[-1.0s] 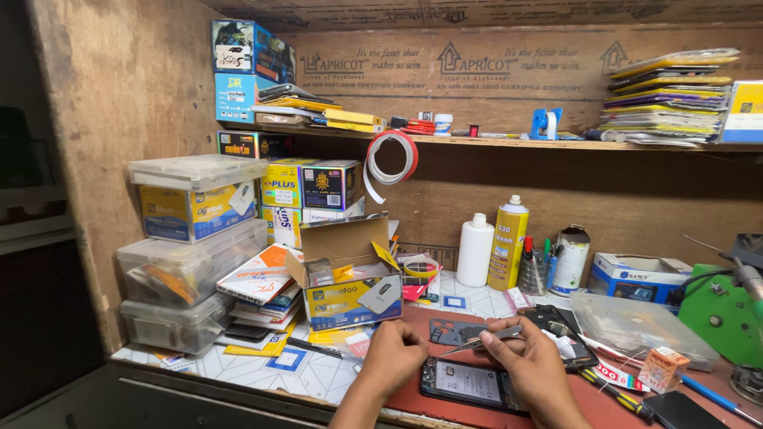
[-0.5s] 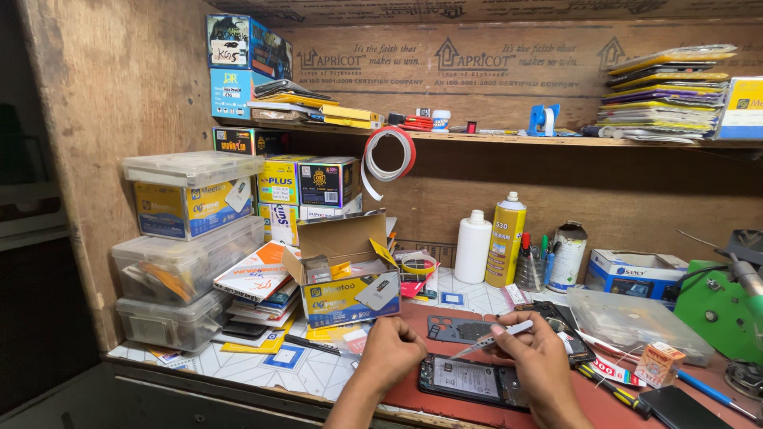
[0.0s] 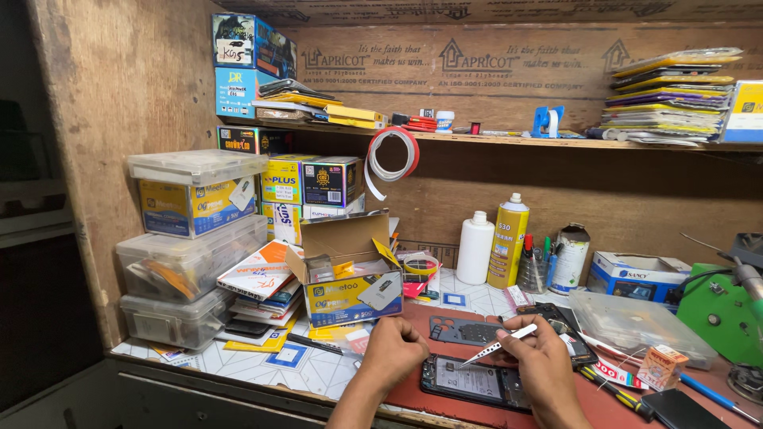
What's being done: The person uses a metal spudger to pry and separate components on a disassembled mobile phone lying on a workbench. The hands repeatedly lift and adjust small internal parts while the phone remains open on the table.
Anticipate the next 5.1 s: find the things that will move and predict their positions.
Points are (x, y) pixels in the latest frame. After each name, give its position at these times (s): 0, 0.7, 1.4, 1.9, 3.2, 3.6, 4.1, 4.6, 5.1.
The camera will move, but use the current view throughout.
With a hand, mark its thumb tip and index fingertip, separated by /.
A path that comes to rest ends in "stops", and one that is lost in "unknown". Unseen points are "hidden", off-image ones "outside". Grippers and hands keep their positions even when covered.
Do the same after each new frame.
metal tweezers: (497, 346) (491, 349) (495, 344) (488, 337) stops
right hand: (502, 333)/(506, 326) (496, 333)/(498, 328) (499, 333)/(504, 330) (492, 332)/(496, 327) (483, 337)/(488, 331) (487, 336)/(491, 334) stops

